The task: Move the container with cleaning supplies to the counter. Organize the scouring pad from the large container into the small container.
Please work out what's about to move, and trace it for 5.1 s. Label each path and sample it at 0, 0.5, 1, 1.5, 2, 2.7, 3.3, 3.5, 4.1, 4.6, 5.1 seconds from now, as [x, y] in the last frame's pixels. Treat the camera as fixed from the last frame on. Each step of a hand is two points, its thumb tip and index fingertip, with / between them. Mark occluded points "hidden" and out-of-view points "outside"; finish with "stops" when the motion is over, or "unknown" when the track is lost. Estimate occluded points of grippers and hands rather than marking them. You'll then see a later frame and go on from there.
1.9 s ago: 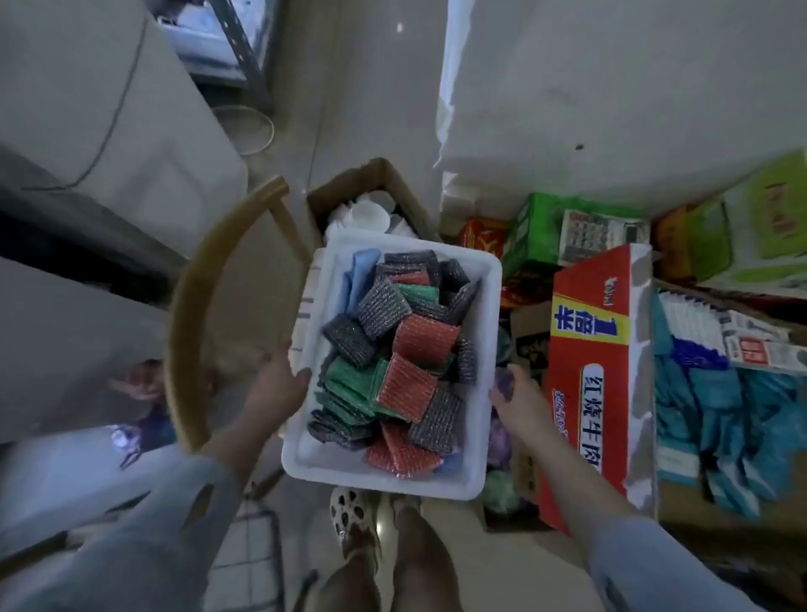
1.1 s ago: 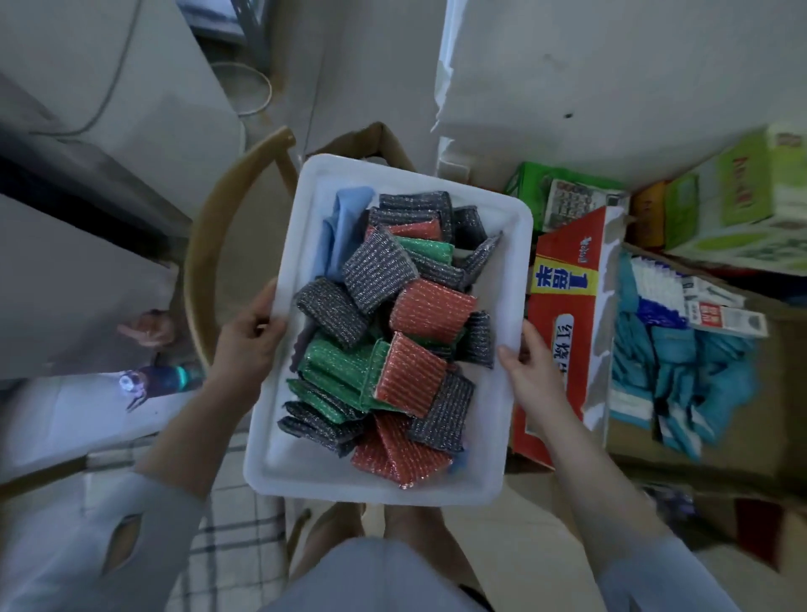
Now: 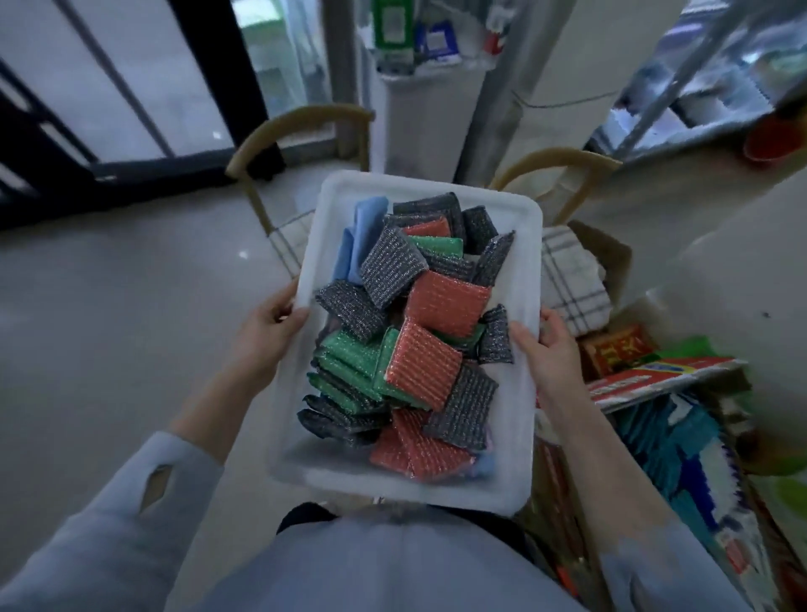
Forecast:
large white plastic tub: [411, 338] [126, 406] outside outside outside hidden hidden hidden hidden hidden hidden
left hand: [306, 313]/[305, 281] outside outside outside unknown
right hand: [509, 325]/[521, 312] [205, 321]/[224, 303] outside outside outside unknown

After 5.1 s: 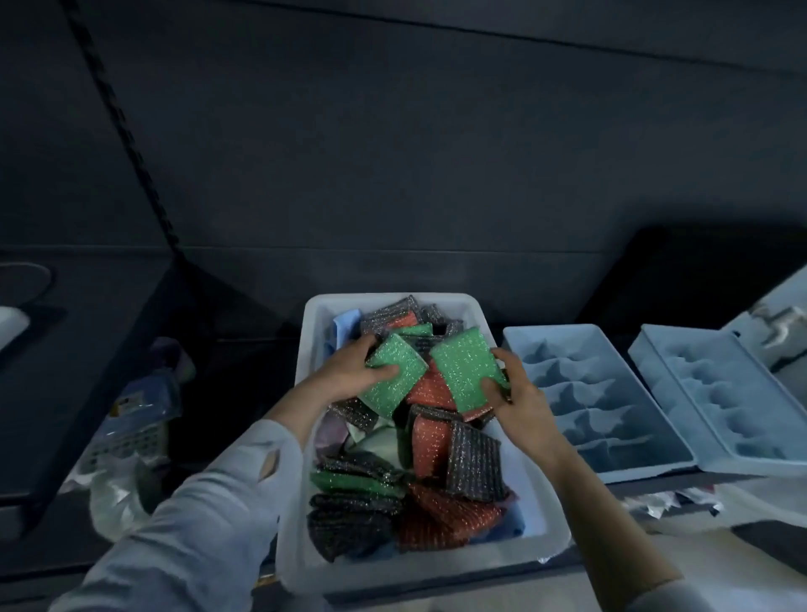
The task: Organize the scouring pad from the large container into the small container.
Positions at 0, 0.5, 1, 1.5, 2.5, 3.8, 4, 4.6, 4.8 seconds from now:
green scouring pad: [467, 368] [471, 351] [588, 324] [526, 343] [549, 345] stops
red scouring pad: [477, 411] [456, 394] [528, 324] [530, 307] [571, 324] [562, 348] stops
green scouring pad: [392, 374] [420, 350] [470, 321] [479, 308] [504, 324] [547, 332] [573, 315] [533, 345] [529, 343]
green scouring pad: hidden hidden hidden hidden hidden [576, 311] [569, 320] [550, 315] [549, 317]
left hand: [402, 366]/[374, 331] [455, 358]/[405, 331] [502, 319]/[439, 310] [496, 306]/[438, 299] [483, 323]/[441, 306] [508, 322]/[493, 310] [482, 325]/[480, 314] [466, 329]/[461, 320] [466, 330]/[457, 319]
right hand: [484, 379]/[488, 351] [480, 358]/[479, 359] [594, 336]/[590, 334] [541, 344]/[535, 336] [572, 330]/[573, 318] [516, 337]/[517, 326] [558, 319]/[557, 312] [532, 353]/[521, 340] [527, 359]/[517, 340]

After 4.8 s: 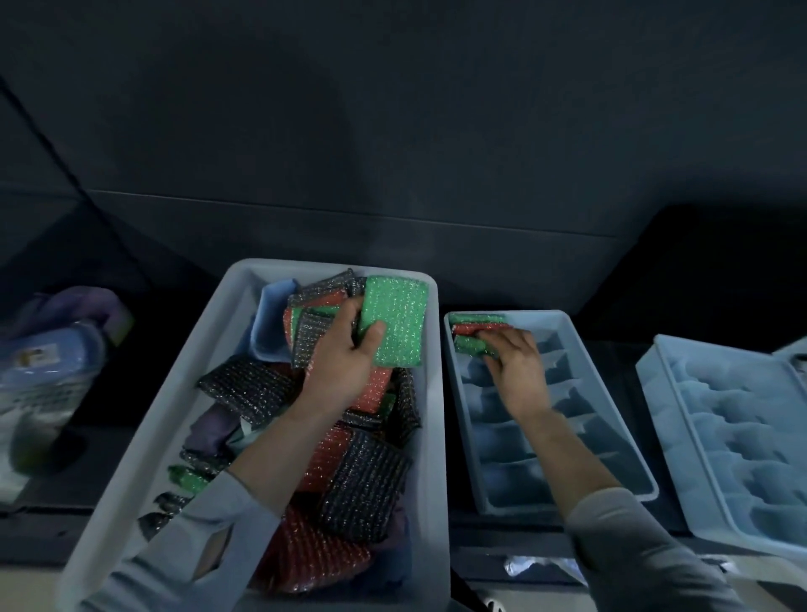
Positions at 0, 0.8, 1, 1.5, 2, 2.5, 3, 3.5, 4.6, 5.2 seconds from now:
light blue divided organizer tray: [542, 410] [520, 457] [515, 455] [522, 458] stops
green scouring pad: [472, 344] [477, 379] [480, 377] [471, 386] stops
green scouring pad: [393, 321] [423, 343] [430, 345] [510, 367] [461, 391] [470, 405] stops
dark gray scouring pad: hidden hidden hidden [411, 333] [402, 340] [491, 361] [462, 398] hidden [471, 401] [471, 401]
dark gray scouring pad: [406, 401] [406, 401] [406, 401] [406, 401] [406, 401] [406, 401] [406, 401] [399, 392] [471, 411] [460, 434]
red scouring pad: [353, 381] [353, 381] [353, 381] [353, 381] [353, 381] [353, 381] [353, 381] [325, 338] [371, 352] [378, 357]
left hand: [384, 319]/[379, 303] [408, 335]/[407, 312] [415, 338]/[410, 310] [403, 350]/[410, 299] [388, 355]/[382, 320] [408, 391]/[417, 360] [348, 386]/[364, 335] [350, 360]/[336, 290] [377, 319]/[346, 280] [380, 339]/[378, 329]
right hand: [492, 361]/[483, 336] [510, 384]/[504, 371] [511, 381]/[502, 366] [528, 362]/[525, 360] [477, 388]/[474, 370] [509, 370]/[512, 370] [474, 399]/[474, 384] [397, 379]/[411, 376] [504, 421]/[494, 397] [439, 349]/[438, 346]

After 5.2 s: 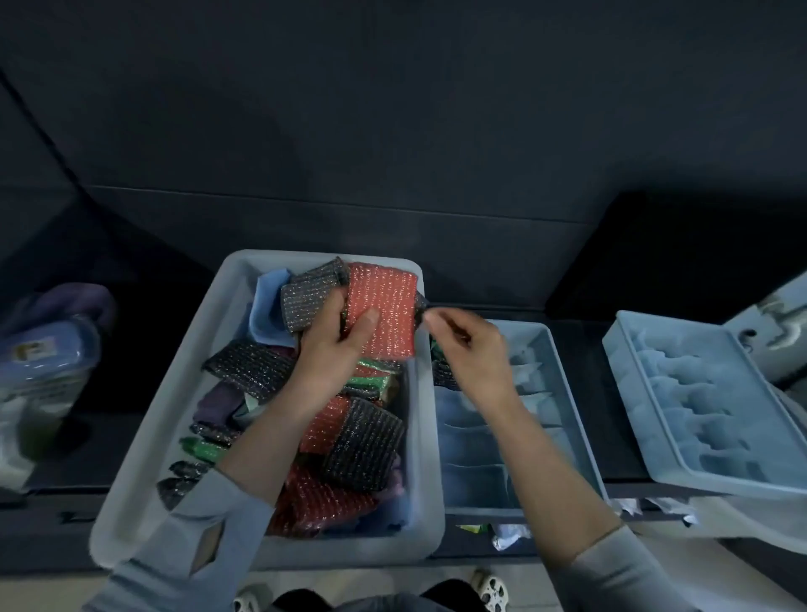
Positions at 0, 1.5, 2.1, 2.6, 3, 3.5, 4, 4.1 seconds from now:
red scouring pad: [381, 310] [451, 394] stops
dark gray scouring pad: hidden [383, 335] [483, 367] [456, 407] stops
green scouring pad: hidden [341, 325] [362, 338] [378, 351] [410, 347] [463, 411] [467, 407] [457, 414]
red scouring pad: hidden hidden [362, 383] [365, 394] [364, 380] [378, 363] [377, 373] [379, 373]
left hand: [376, 312]/[373, 304] [368, 344]/[358, 319] [354, 336]/[337, 291] [365, 343]/[358, 310] [371, 327]/[380, 309] [364, 350]/[353, 309] [363, 362]/[359, 334] [365, 361]/[362, 334]
right hand: [427, 320]/[426, 318] [477, 400]/[464, 382] [497, 362]/[495, 355] [449, 396]/[459, 400] [418, 353]/[426, 334] [484, 419]/[484, 398] [505, 412]/[488, 396] [491, 425]/[473, 407]

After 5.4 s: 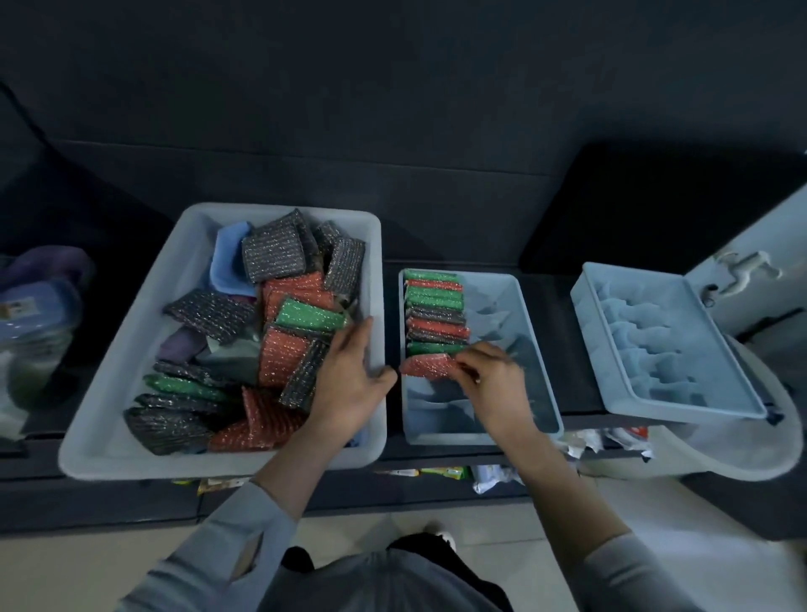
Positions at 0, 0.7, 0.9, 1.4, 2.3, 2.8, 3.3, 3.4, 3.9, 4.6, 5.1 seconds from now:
green scouring pad: [310, 317] [310, 317] [310, 317] [310, 317] [329, 279] [321, 280] [352, 304] [385, 300] [438, 377] [433, 389] [433, 389]
red scouring pad: hidden hidden hidden hidden hidden hidden hidden hidden hidden [400, 300] [430, 343]
dark gray scouring pad: [305, 375] [305, 375] [305, 375] [241, 344] [172, 296] [191, 303] [239, 313] [243, 314] [314, 319] [319, 333] [313, 331]
red scouring pad: hidden hidden hidden [270, 375] [228, 304] [227, 293] [245, 289] [246, 291] [283, 286] [292, 298] [274, 298]
left hand: [390, 365]/[370, 312] [371, 357]/[357, 316] [302, 379]/[285, 334] [273, 394]/[273, 381] [213, 290]/[227, 287] [294, 316]/[284, 298] [297, 318]/[286, 304] [301, 317]/[286, 302] [342, 305]/[313, 284] [359, 323]/[340, 293] [338, 308]/[307, 290]
right hand: [452, 374]/[452, 367] [426, 365]/[423, 341] [355, 359]/[339, 325] [303, 339]/[313, 309] [280, 298]/[288, 257] [299, 293]/[299, 284] [366, 303]/[356, 291] [405, 299]/[404, 275] [449, 373]/[440, 351] [401, 303]/[397, 296] [450, 337]/[456, 293]

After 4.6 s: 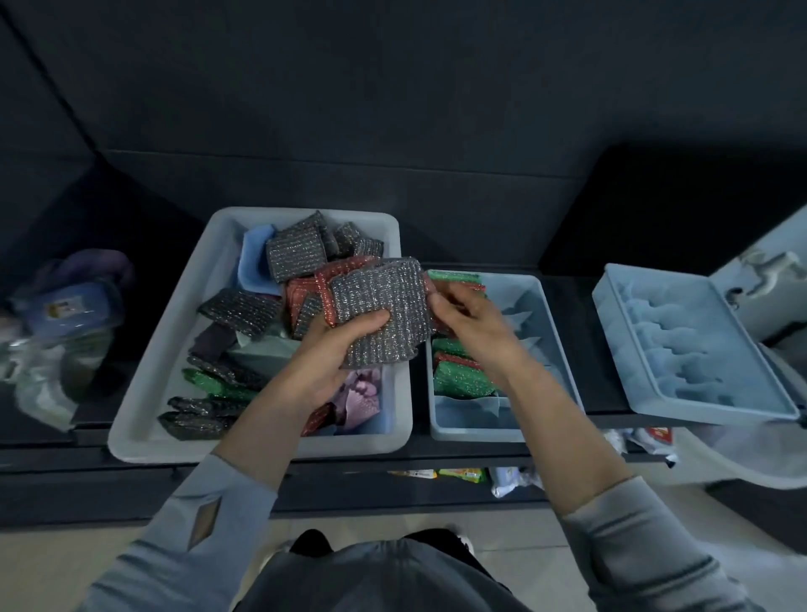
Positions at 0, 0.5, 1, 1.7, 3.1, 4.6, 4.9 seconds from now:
red scouring pad: [429, 297] [457, 339] [466, 399] [454, 386] [460, 378] stops
dark gray scouring pad: [381, 312] [369, 310] [394, 320] [400, 318] [458, 414] [477, 431] [477, 431]
dark gray scouring pad: hidden hidden hidden hidden [401, 355] [471, 424] hidden
red scouring pad: [329, 293] [312, 293] [332, 297] [342, 298] [351, 339] [482, 363] [481, 405]
left hand: [395, 315]/[371, 290] [376, 301]/[338, 287] [401, 304]/[357, 289] [405, 310]/[354, 289] [385, 345]/[387, 336] [460, 397]/[451, 362] [426, 449]/[431, 434]
right hand: [430, 299]/[425, 293] [477, 333]/[483, 290] [478, 409]/[482, 387] [484, 394]/[482, 393] [476, 401]/[464, 382] [491, 374]/[486, 362] [497, 414]/[504, 404]

